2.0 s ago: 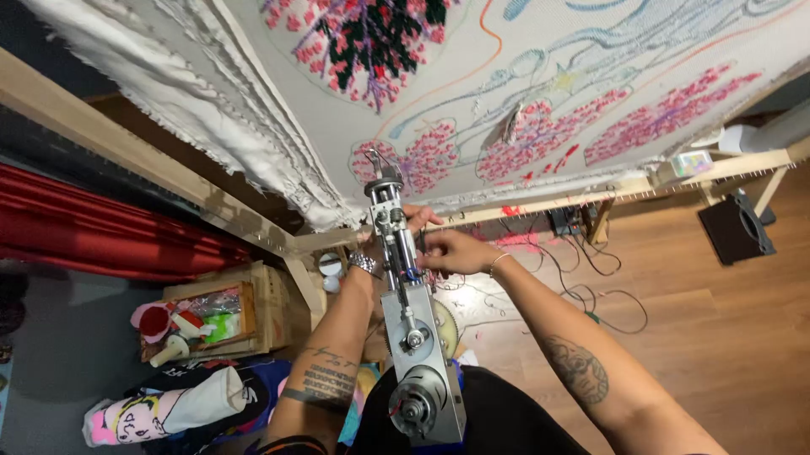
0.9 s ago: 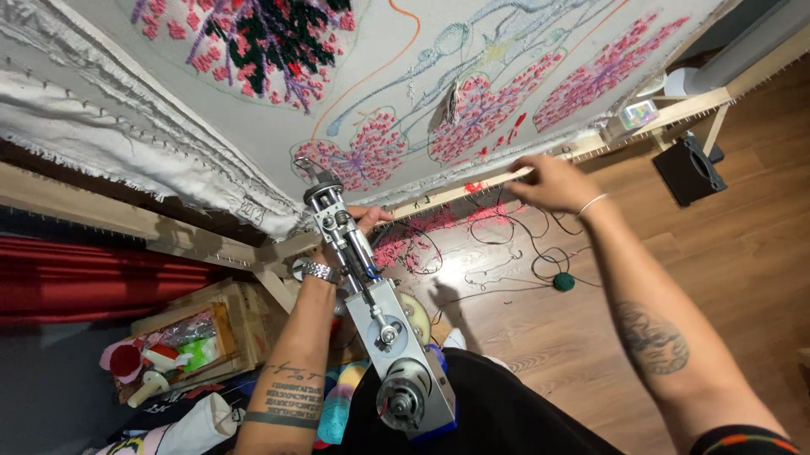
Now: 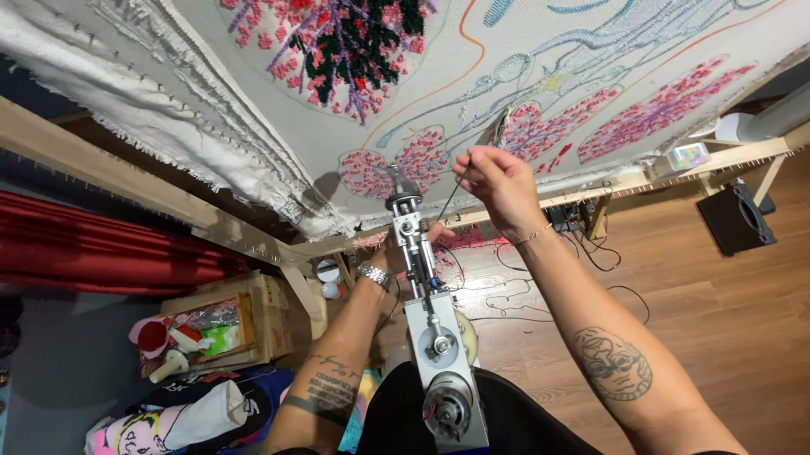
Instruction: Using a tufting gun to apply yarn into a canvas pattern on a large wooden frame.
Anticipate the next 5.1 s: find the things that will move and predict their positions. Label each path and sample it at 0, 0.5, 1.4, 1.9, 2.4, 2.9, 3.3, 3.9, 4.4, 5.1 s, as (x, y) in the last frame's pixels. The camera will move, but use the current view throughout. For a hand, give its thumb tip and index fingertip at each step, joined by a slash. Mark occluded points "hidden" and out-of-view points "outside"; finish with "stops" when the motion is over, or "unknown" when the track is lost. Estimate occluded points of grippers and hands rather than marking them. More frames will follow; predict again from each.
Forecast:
silver tufting gun: (433, 322) (439, 312) (451, 308) (449, 309) (451, 308) (455, 309) (455, 310) (456, 310) (457, 314) (461, 317)
dark green yarn strand: (452, 193) (455, 217) (452, 226) (452, 229) (459, 226) (458, 226) (454, 229) (453, 231) (457, 225) (476, 186)
left hand: (443, 228)/(450, 238) (443, 226)/(443, 224) (451, 236)/(457, 230) (450, 237)/(455, 230) (452, 237)/(459, 232) (452, 243)/(457, 234) (447, 242)/(456, 234) (447, 244)/(456, 233) (451, 242)/(456, 240) (451, 234)/(464, 232)
right hand: (476, 158)/(466, 156) (477, 191)/(473, 175) (459, 221)/(469, 204) (459, 239)/(458, 227) (460, 237)/(469, 227) (460, 237)/(466, 220) (457, 246)/(458, 234) (459, 243)/(464, 233) (465, 229)/(472, 206) (495, 141)/(486, 130)

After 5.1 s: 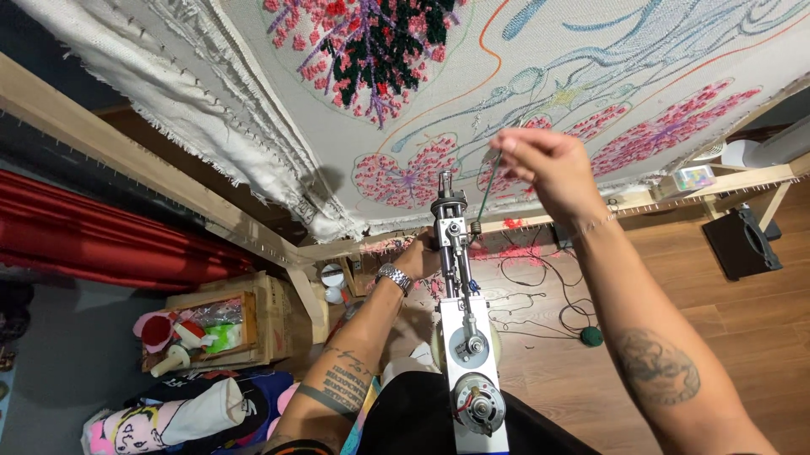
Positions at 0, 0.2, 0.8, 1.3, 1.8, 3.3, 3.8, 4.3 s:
dark green yarn strand: (487, 192) (518, 181) (522, 171) (474, 214) (470, 209) (468, 190) (525, 207) (474, 212)
left hand: (458, 240)/(471, 238) (462, 248)/(470, 247) (449, 221)/(466, 232) (453, 230)/(467, 231) (463, 240)/(471, 227) (451, 227)/(462, 229) (440, 224)/(450, 233) (444, 231)/(459, 232)
right hand: (507, 149)/(499, 138) (577, 114)/(583, 103) (565, 124)/(562, 113) (478, 211)/(473, 196) (473, 207)/(468, 194) (476, 165)/(469, 169) (586, 203)/(593, 210) (516, 196)/(506, 188)

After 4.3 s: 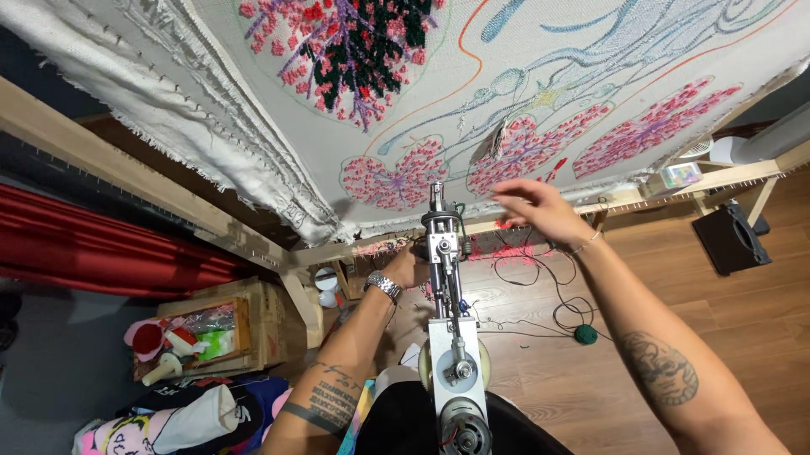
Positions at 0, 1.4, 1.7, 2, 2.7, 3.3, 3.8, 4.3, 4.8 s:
dark green yarn strand: (463, 217) (500, 253) (530, 243) (530, 221) (469, 218) (464, 214) stops
left hand: (435, 236)/(450, 237) (443, 266)/(446, 261) (438, 263)/(440, 258) (432, 246)/(436, 247) (441, 235)/(457, 235) (457, 256)/(462, 246) (453, 256)/(458, 244) (454, 259)/(461, 252) (449, 241)/(458, 239)
right hand: (503, 200)/(494, 192) (533, 258)/(536, 262) (584, 240)/(583, 240) (600, 190)/(593, 181) (480, 200)/(474, 192) (475, 204)/(468, 191) (475, 209)/(466, 192) (470, 211)/(464, 194) (474, 211)/(465, 203)

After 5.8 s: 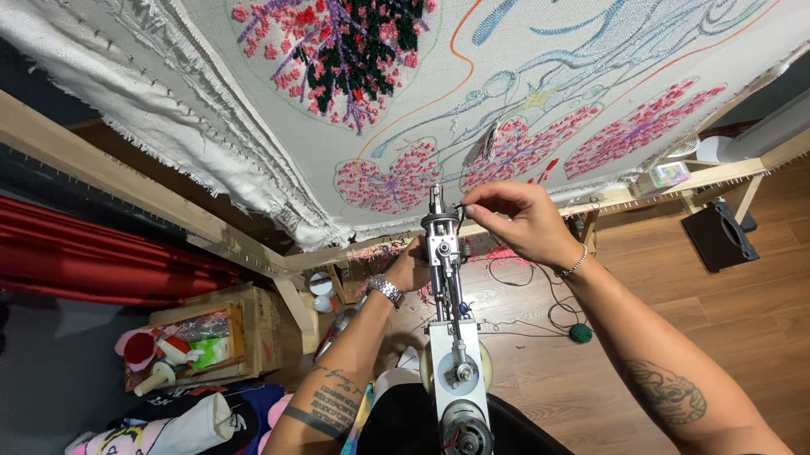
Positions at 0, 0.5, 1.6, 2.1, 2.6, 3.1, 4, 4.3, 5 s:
dark green yarn strand: (462, 215) (459, 212) (461, 217) (464, 213) (463, 213) (483, 235) (490, 258) (483, 243) (509, 188)
left hand: (438, 235)/(451, 235) (441, 236)/(456, 235) (439, 234)/(456, 233) (438, 238)/(450, 240) (439, 237)/(452, 243) (440, 240)/(457, 243) (456, 266)/(458, 254) (455, 265)/(457, 252) (437, 238)/(448, 244)
right hand: (473, 212)/(467, 204) (466, 215)/(454, 205) (468, 226)/(460, 213) (471, 218)/(463, 205) (469, 218)/(465, 209) (473, 213)/(472, 214) (465, 215)/(452, 210) (465, 217)/(449, 218) (620, 113)/(614, 111)

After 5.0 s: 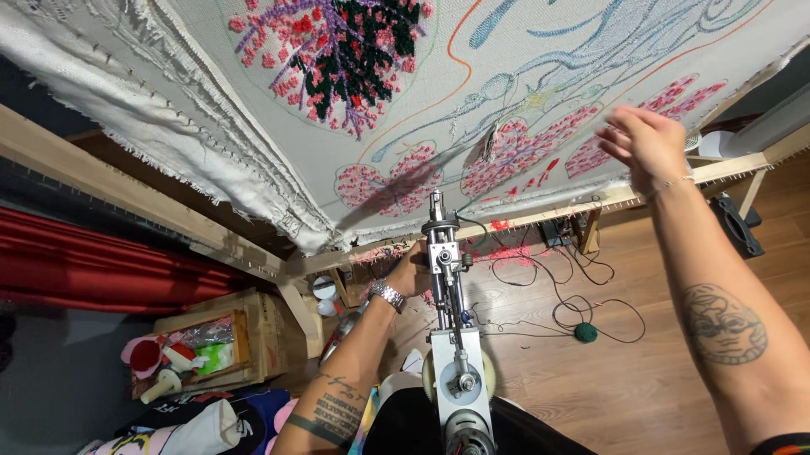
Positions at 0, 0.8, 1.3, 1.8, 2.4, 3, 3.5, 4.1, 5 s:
dark green yarn strand: (506, 187) (473, 239) (482, 239) (531, 178) (516, 170) (468, 226) (469, 225) (474, 232) (514, 207)
left hand: (436, 238)/(447, 244) (450, 242)/(464, 244) (446, 245)/(455, 248) (438, 241)/(458, 248) (462, 255)/(468, 236) (450, 245)/(463, 235) (452, 236)/(454, 219) (451, 245)/(463, 239) (430, 239)/(450, 242)
right hand: (614, 111)/(608, 108) (488, 221)/(471, 195) (494, 226)/(488, 232) (600, 141)/(599, 142) (564, 133)/(564, 125) (474, 226)/(465, 216) (474, 227)/(460, 219) (477, 240)/(466, 227) (563, 192)/(557, 183)

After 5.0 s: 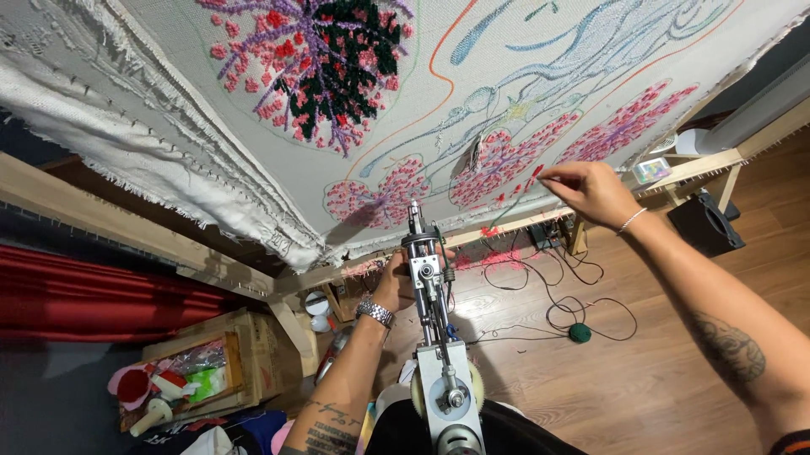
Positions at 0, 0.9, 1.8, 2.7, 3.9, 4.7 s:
silver tufting gun: (442, 354) (451, 343) (459, 336) (463, 338) (449, 347) (428, 347)
dark green yarn strand: (500, 209) (466, 211) (452, 209) (458, 211) (447, 223) (422, 229)
wire threader with red tassel: hidden hidden (433, 186) (442, 187) (410, 206) (408, 211)
left hand: (419, 245)/(439, 247) (424, 234)/(440, 238) (427, 230)/(447, 232) (436, 229)/(454, 236) (426, 235)/(452, 239) (407, 229)/(437, 230)
right hand: (547, 192)/(540, 183) (484, 173)/(477, 165) (439, 199)/(436, 188) (451, 200)/(445, 188) (469, 196)/(453, 187) (454, 219)/(454, 203)

